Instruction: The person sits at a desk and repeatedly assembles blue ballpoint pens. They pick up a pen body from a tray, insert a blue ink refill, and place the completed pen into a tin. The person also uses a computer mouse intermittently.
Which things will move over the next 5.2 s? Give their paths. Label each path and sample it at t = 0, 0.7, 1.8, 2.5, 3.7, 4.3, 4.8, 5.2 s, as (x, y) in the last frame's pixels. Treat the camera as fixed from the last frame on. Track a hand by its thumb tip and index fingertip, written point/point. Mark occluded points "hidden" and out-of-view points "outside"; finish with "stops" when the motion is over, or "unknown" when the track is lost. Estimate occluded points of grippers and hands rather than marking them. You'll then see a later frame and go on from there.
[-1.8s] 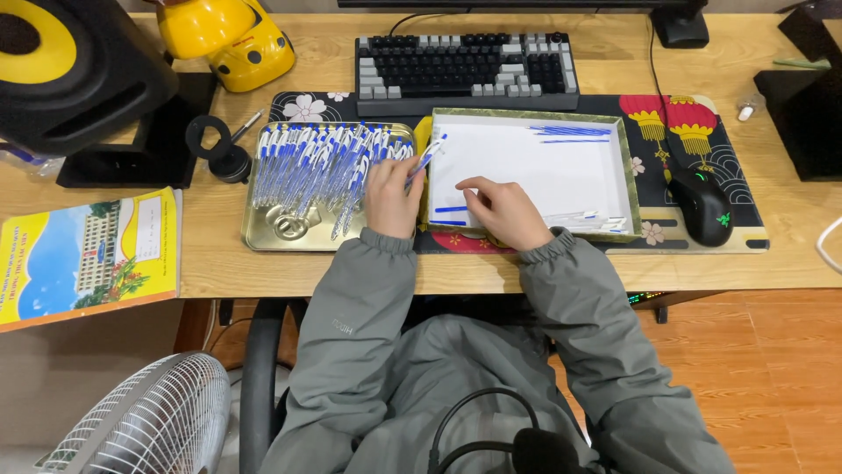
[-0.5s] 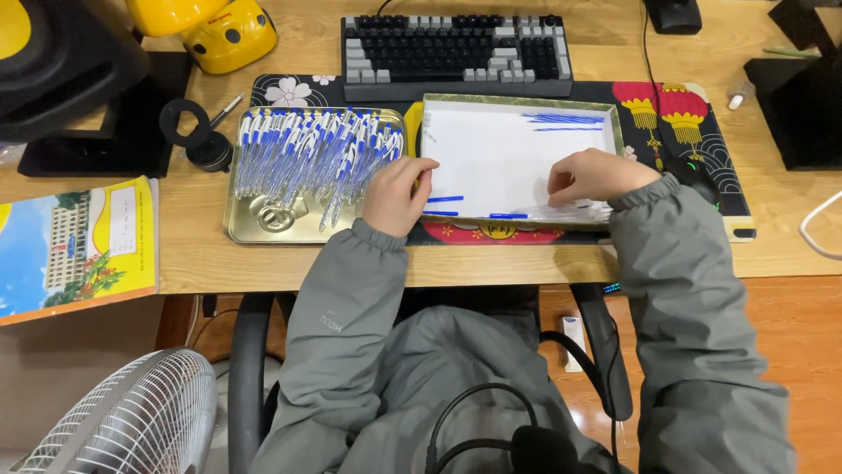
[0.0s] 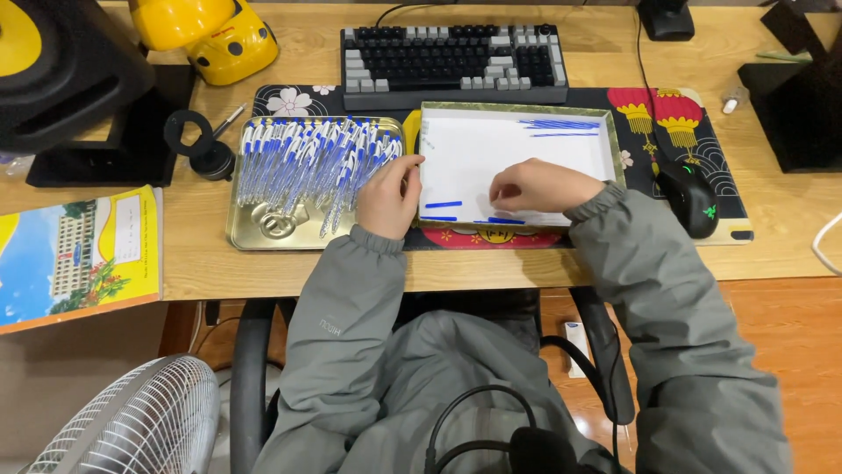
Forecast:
blue and white ballpoint pen: hidden (536, 181) (367, 148) (426, 168) (447, 160) stops
thin blue ink refill: hidden hidden hidden hidden hidden (552, 143) (539, 109) (525, 122)
left hand: (413, 170)/(423, 159) (423, 175)/(431, 168) (370, 154)/(364, 150) (430, 174)/(431, 154) (432, 175)/(432, 161) stops
right hand: (496, 206)/(493, 202) (535, 187)/(531, 180) (427, 144)/(429, 135) (444, 163)/(436, 155) (481, 145)/(477, 134) (567, 144)/(566, 141) (548, 134)/(540, 127) (521, 138)/(517, 132)

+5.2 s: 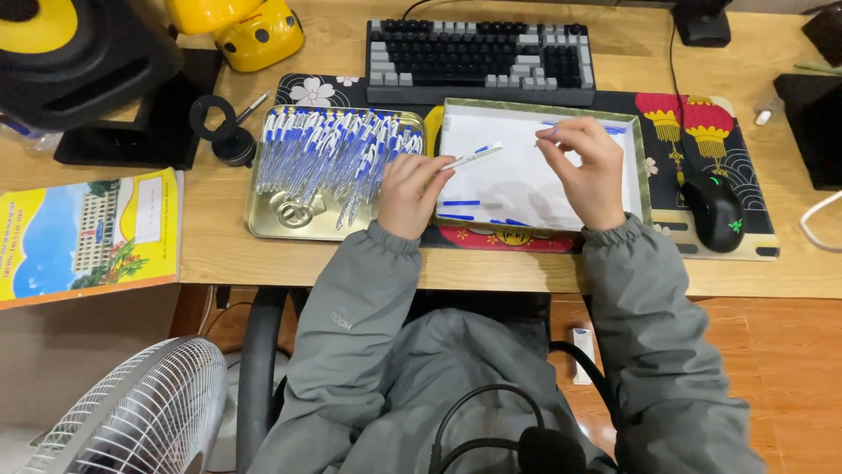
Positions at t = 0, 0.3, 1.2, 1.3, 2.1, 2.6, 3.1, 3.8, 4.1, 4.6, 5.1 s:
black computer mouse: (713, 209) (713, 209) (713, 209) (713, 209) (713, 209) (713, 209) (713, 209) (713, 209) (713, 209) (708, 191) (715, 204)
blue and white ballpoint pen: (464, 159) (465, 160) (466, 168) (470, 169) (464, 162) (470, 167) (475, 171) (480, 171) (482, 171) (417, 154) (409, 156)
thin blue ink refill: (553, 125) (568, 115) hidden hidden hidden hidden hidden hidden hidden hidden hidden
short blue pen plunger: (460, 203) (460, 203) (461, 191) (463, 190) (523, 173) (537, 155) (517, 165) hidden hidden hidden hidden
left hand: (450, 173)/(452, 161) (449, 172)/(451, 161) (454, 178)/(457, 167) (457, 180)/(459, 168) (453, 177)/(455, 166) (452, 178)/(457, 166) (455, 180)/(461, 170) (473, 197)/(475, 194) (463, 185)/(469, 174) (429, 164)/(404, 123) (430, 167)/(400, 125)
right hand: (547, 140)/(544, 134) (567, 120)/(561, 113) (473, 197)/(465, 187) (473, 193)/(468, 179) (524, 182)/(516, 165) (528, 159)/(522, 148) (514, 167)/(507, 157) (475, 188)/(468, 162) (571, 147)/(558, 134) (687, 190)/(709, 173) (701, 198)/(718, 189)

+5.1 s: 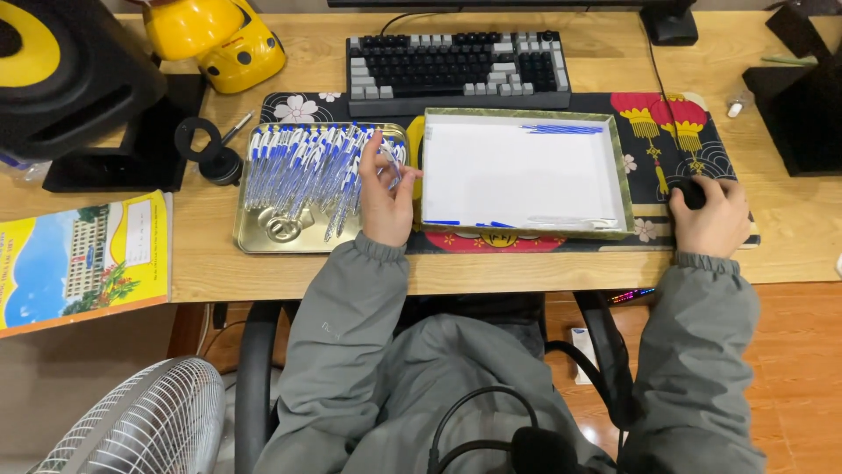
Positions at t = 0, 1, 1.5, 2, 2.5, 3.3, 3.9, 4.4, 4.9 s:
black computer mouse: (691, 195) (676, 168) (676, 172) (676, 175) (675, 174) (684, 172) (681, 189) stops
blue and white ballpoint pen: (389, 166) (401, 151) (399, 156) (409, 160) (392, 157) (343, 185) (340, 188) (335, 191) (335, 202)
left hand: (410, 175)/(379, 136) (403, 169)/(401, 150) (407, 167)/(386, 128) (421, 175)/(400, 130) (399, 165)/(371, 130) (417, 173)/(415, 169) (393, 210)/(384, 202) (367, 222)/(372, 197) (383, 221)/(378, 218)
right hand: (678, 190)/(694, 181) (660, 165)/(676, 153) (659, 168)/(681, 155) (658, 171)/(681, 157) (659, 170)/(680, 158) (670, 161)/(692, 152) (627, 156)/(624, 155) (626, 162)/(623, 161) (629, 163)/(624, 160)

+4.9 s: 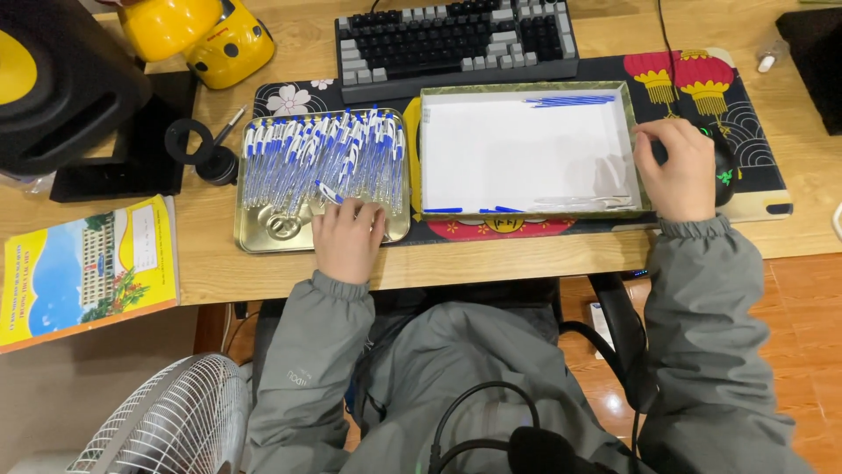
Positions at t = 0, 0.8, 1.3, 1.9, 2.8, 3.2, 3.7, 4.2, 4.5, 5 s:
blue and white ballpoint pen: hidden hidden hidden (541, 202) (365, 115) (373, 114) (438, 130) (450, 131) stops
left hand: (381, 211)/(376, 208) (372, 163)/(371, 159) (386, 26)/outside (430, 131)/(445, 122) (361, 91)/(386, 97) (372, 95)/(394, 102) (438, 135)/(444, 111) (453, 142)/(453, 110) (455, 142)/(461, 121) (453, 141)/(458, 123)
right hand: (642, 134)/(637, 131) (600, 164)/(601, 161) (558, 139)/(558, 132) (558, 206)/(559, 201) (438, 136)/(434, 112) (427, 125)/(432, 110) (446, 126)/(435, 107) (468, 125)/(466, 96) (476, 120)/(477, 107) (472, 129)/(468, 117)

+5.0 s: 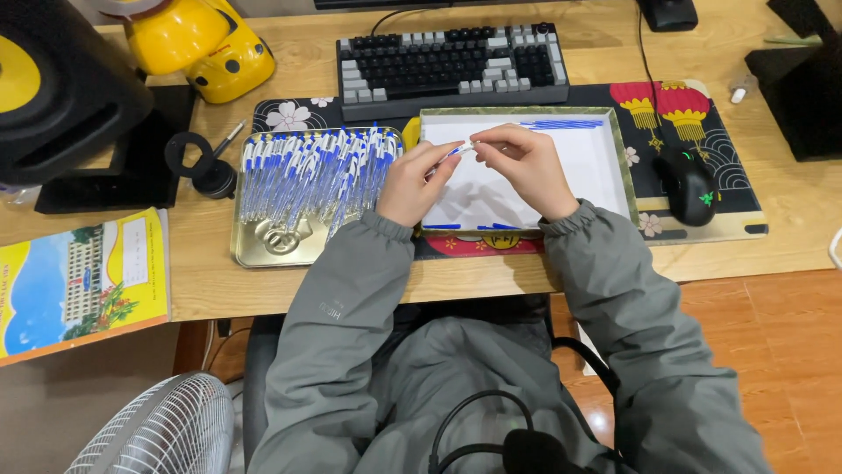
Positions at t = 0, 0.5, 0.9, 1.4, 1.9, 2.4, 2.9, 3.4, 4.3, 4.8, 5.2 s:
blue and white ballpoint pen: (453, 154) (442, 160) (444, 159) (444, 158) (433, 152) stops
thin blue ink refill: hidden hidden hidden (547, 128) (538, 115) (518, 98) (487, 124) hidden hidden hidden hidden
short blue pen plunger: hidden hidden hidden hidden hidden hidden hidden (445, 226) (465, 152) (487, 115) (477, 126)
left hand: (458, 161)/(463, 143) (454, 160)/(459, 146) (454, 160)/(459, 147) (454, 161)/(458, 148) (445, 152)/(439, 140) (446, 154)/(446, 145) stops
right hand: (477, 150)/(473, 138) (550, 144)/(554, 138) (568, 130)/(565, 126) (570, 135)/(567, 128) (537, 126)/(530, 117) (522, 92)/(513, 97) (478, 139)/(473, 137) (460, 227)/(459, 221) (466, 162)/(465, 148) (494, 109)/(491, 98) (481, 122)/(479, 117)

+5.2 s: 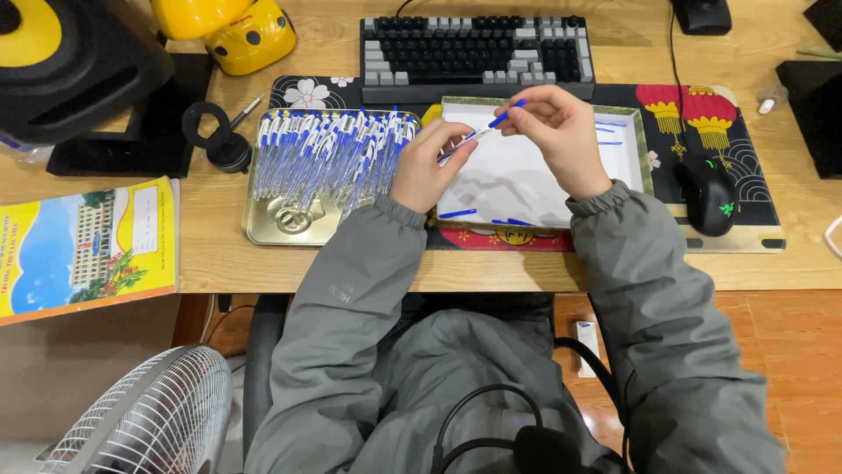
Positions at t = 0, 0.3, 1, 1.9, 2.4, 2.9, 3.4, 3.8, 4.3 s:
short blue pen plunger: (507, 115) (507, 116) (489, 114) hidden hidden hidden hidden hidden hidden
left hand: (473, 145)/(471, 134) (474, 145)/(472, 134) (467, 136)/(465, 125) (471, 142)/(469, 132) (459, 134)/(463, 132) (463, 137)/(468, 135) (469, 150)/(477, 115) (464, 153)/(474, 115) (465, 160)/(476, 121)
right hand: (511, 111)/(509, 106) (509, 115)/(507, 109) (507, 141)/(497, 97) (504, 150)/(487, 117) (498, 163)/(489, 159) (495, 170)/(487, 166) stops

